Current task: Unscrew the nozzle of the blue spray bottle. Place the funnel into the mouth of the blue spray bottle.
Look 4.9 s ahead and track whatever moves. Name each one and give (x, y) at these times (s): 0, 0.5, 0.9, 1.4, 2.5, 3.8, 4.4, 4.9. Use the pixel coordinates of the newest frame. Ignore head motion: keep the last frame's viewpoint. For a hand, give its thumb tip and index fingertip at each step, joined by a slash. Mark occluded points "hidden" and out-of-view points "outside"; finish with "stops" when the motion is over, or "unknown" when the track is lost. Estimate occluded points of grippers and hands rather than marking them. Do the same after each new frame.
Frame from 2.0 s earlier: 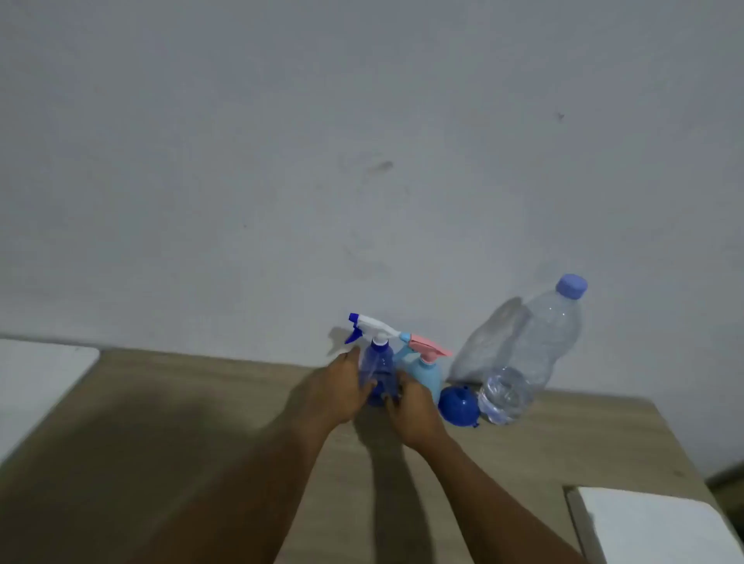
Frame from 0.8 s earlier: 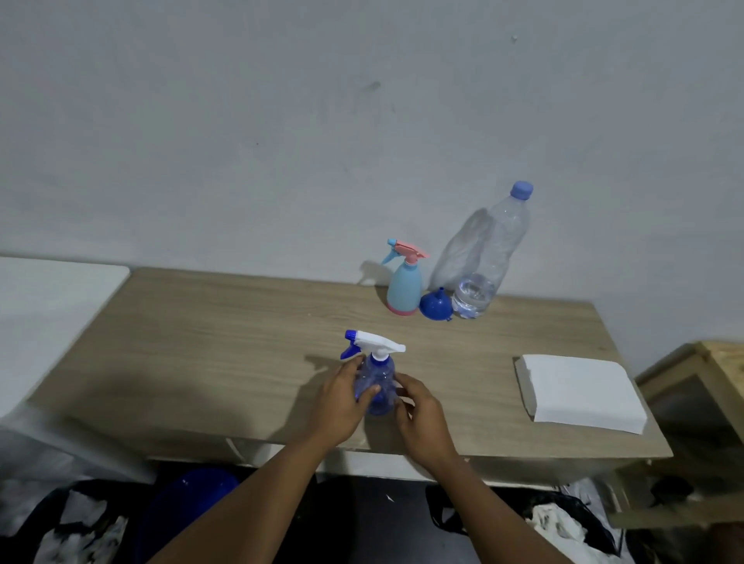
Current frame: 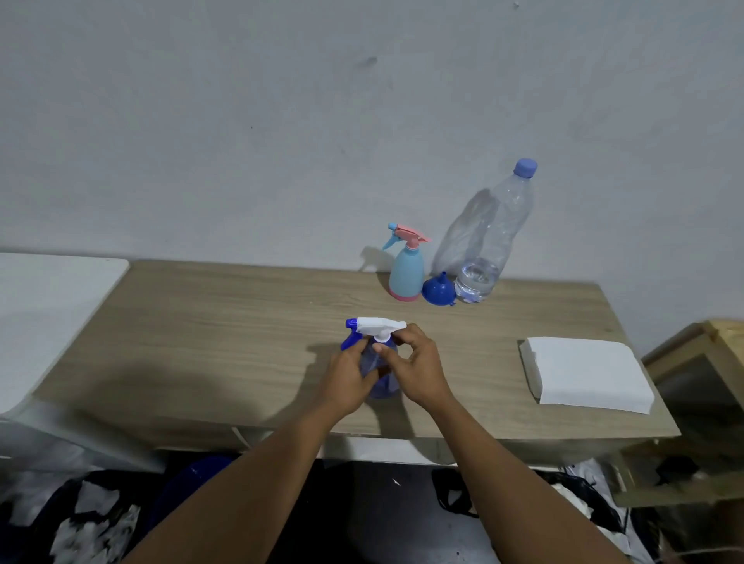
white and blue spray nozzle: (374, 328) (375, 326) (375, 326) (374, 327) (468, 221) (411, 347) stops
blue plastic funnel: (438, 290) (438, 290) (438, 290) (438, 290) (438, 290) (438, 290) (436, 287) (445, 319)
right hand: (377, 346)/(379, 334) (372, 343)/(384, 332) (373, 344)/(383, 329) (373, 343)/(382, 332) (468, 251)/(468, 271) (429, 334)/(440, 344) (430, 291)/(446, 282) (435, 326)/(461, 311)

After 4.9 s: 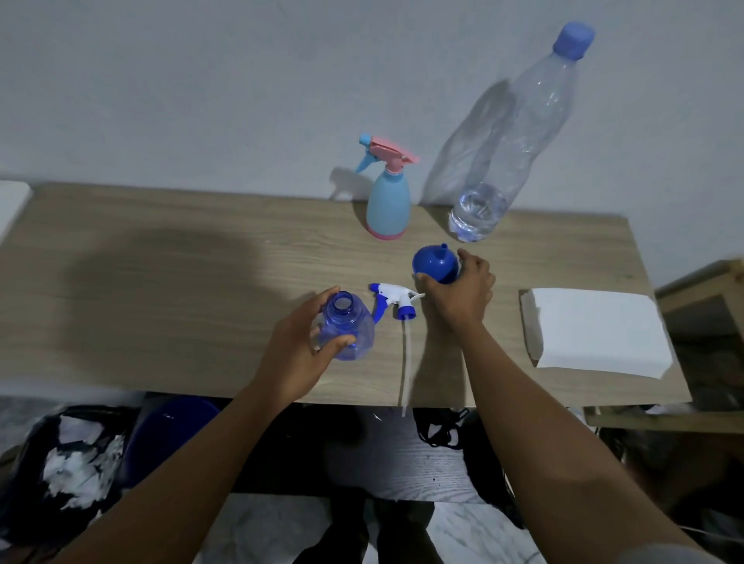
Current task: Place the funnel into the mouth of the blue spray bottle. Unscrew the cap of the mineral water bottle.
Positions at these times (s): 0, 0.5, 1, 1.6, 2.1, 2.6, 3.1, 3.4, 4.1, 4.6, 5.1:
blue plastic funnel: (435, 264) (420, 282) (389, 320) (342, 289) (326, 292) (334, 298) (341, 291) stops
clear mineral water bottle: (520, 137) (520, 137) (520, 137) (520, 137) (520, 137) (520, 137) (520, 137) (528, 148) (539, 249) (544, 295) (532, 291)
blue bottle cap: (573, 41) (573, 41) (573, 41) (573, 41) (573, 41) (573, 41) (573, 41) (577, 40) (597, 137) (600, 198) (610, 191)
left hand: (350, 338)/(338, 292) (349, 338)/(338, 293) (341, 343)/(340, 295) (348, 337)/(341, 305) (353, 336)/(337, 318) (350, 347)/(325, 301) (489, 301)/(470, 283) (543, 139)/(487, 104) (560, 236)/(520, 170) (598, 281)/(520, 197) (573, 255)/(530, 191)
right hand: (421, 275)/(455, 254) (410, 295)/(437, 266) (383, 326)/(418, 302) (302, 317)/(352, 237) (288, 326)/(336, 235) (344, 294)/(383, 239) (528, 268)/(536, 253) (575, 137)/(571, 123) (587, 243)/(584, 201) (608, 240)/(595, 212) (576, 195)/(572, 164)

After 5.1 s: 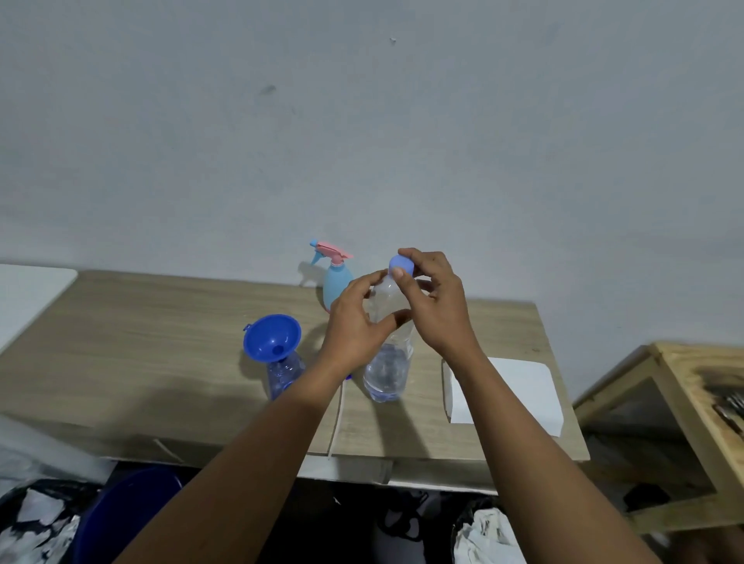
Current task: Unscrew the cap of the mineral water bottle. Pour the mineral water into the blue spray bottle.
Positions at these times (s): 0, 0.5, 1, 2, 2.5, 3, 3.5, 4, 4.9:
clear mineral water bottle: (391, 334) (389, 332) (392, 331) (394, 331) (391, 331) (381, 328) (336, 375) (364, 379) (398, 363)
blue bottle cap: (401, 266) (398, 264) (402, 263) (411, 417) stops
left hand: (409, 308)/(385, 271) (407, 309)/(384, 271) (414, 309)/(387, 271) (410, 313)/(383, 271) (416, 311)/(388, 276) (281, 325)/(250, 283) (279, 367)/(244, 312) (276, 361)/(253, 317) (280, 360)/(254, 314)
right hand: (394, 270)/(396, 254) (390, 269)/(403, 243) (394, 264)/(397, 249) (398, 421)/(408, 407) (377, 338)/(415, 302) (361, 321)/(411, 271) (299, 365)/(323, 297) (325, 376)/(338, 309) (329, 364)/(332, 298)

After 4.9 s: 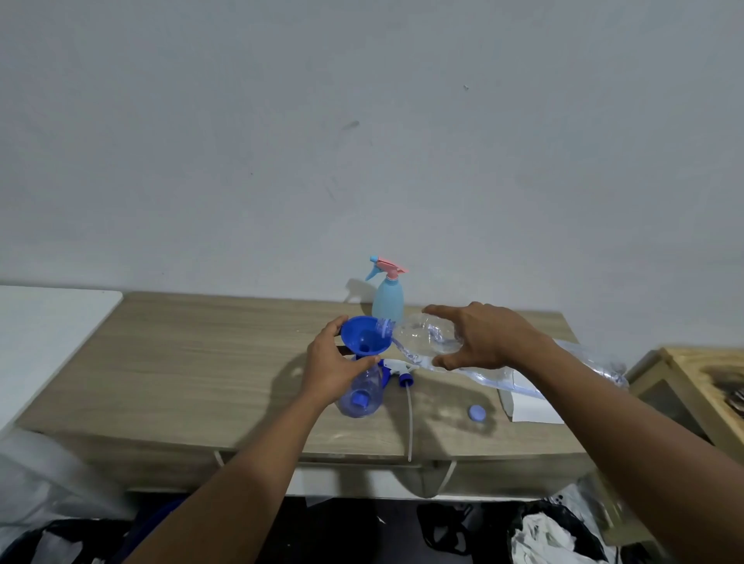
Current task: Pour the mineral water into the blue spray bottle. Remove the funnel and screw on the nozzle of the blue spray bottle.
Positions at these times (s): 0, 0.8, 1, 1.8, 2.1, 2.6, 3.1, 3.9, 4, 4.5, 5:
translucent blue spray bottle: (362, 390) (362, 390) (362, 390) (362, 390) (362, 390) (364, 391) (366, 390) (328, 376) stops
blue plastic funnel: (365, 336) (365, 338) (365, 337) (366, 337) (367, 338) (365, 341) (367, 330) (391, 373) (378, 387) (359, 415) (361, 418)
clear mineral water bottle: (494, 355) (475, 365) (477, 358) (471, 322) stops
left hand: (381, 358)/(354, 318) (381, 359)/(356, 319) (378, 360)/(354, 320) (379, 358)/(355, 322) (380, 359)/(353, 322) (362, 367)/(342, 321) (367, 373)/(358, 356) (330, 368)/(319, 350) stops
right hand: (432, 358)/(423, 301) (434, 361)/(429, 303) (441, 341)/(449, 290) (462, 318)/(503, 290) (461, 324)/(495, 307) (351, 364)/(376, 308) (351, 354)/(384, 299) (369, 390)/(397, 362) (360, 412)/(380, 377) (345, 440)/(364, 389) (395, 376)/(401, 386)

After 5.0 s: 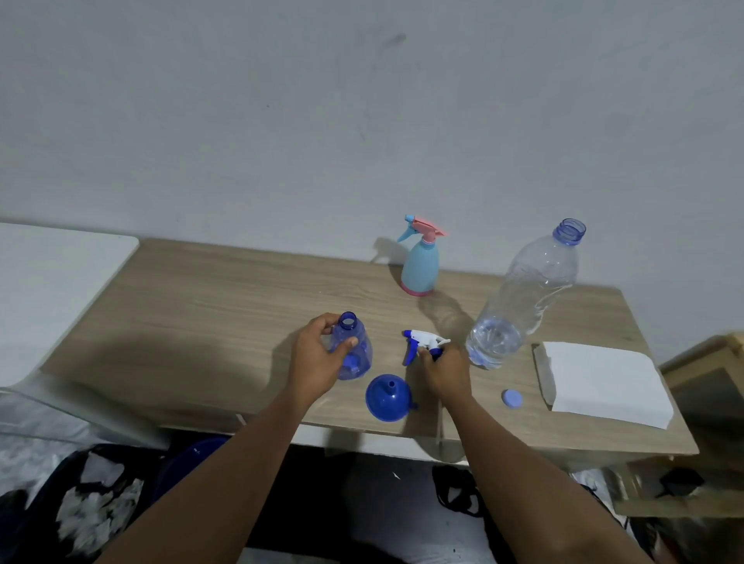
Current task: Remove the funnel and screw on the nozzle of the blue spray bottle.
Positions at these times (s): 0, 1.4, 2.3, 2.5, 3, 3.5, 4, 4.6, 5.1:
translucent blue spray bottle: (351, 347) (364, 351) (361, 355) (363, 356) (363, 354) (363, 352) (364, 352) (360, 349) (359, 348)
white and blue spray nozzle: (425, 342) (358, 242) (361, 305) (369, 307) (373, 307) stops
left hand: (353, 341)/(343, 320) (370, 342)/(364, 322) (361, 341)/(365, 322) (361, 347)/(366, 328) (363, 344)/(363, 328) (363, 348)/(365, 326) (361, 348)/(364, 324) (358, 347)/(361, 321) (356, 343)/(360, 323)
right hand: (424, 352)/(430, 363) (368, 265)/(373, 258) (358, 330)/(366, 318) (349, 336)/(374, 320) (360, 328)/(366, 318) (357, 327)/(374, 315) (363, 328)/(370, 313) (358, 322)/(373, 316) (358, 322)/(364, 311)

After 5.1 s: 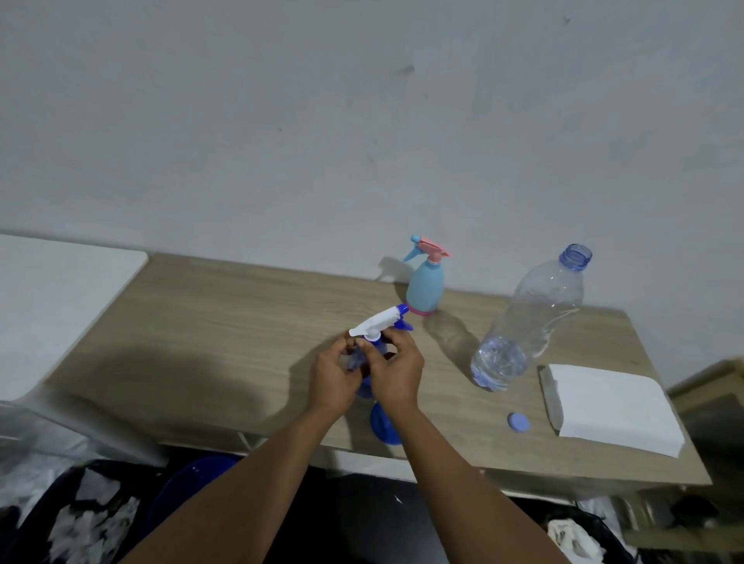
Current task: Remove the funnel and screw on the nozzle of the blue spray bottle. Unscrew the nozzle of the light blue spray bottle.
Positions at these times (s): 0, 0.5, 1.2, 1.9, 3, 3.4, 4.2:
translucent blue spray bottle: (364, 367) (367, 355) (460, 412) (480, 423) (370, 277) stops
white and blue spray nozzle: (379, 322) (395, 304) (399, 332) (426, 337) (364, 232) stops
left hand: (362, 363)/(366, 343) (336, 388)/(304, 356) (336, 420)/(293, 376) (337, 420)/(294, 377) (348, 418)/(292, 365) (346, 418)/(291, 363) (429, 295)/(415, 266)
right hand: (364, 342)/(371, 331) (378, 314)/(385, 298) (386, 317)/(397, 353) (415, 323)/(426, 356) (377, 243)/(371, 236) (381, 250)/(395, 218) (439, 289)/(435, 274)

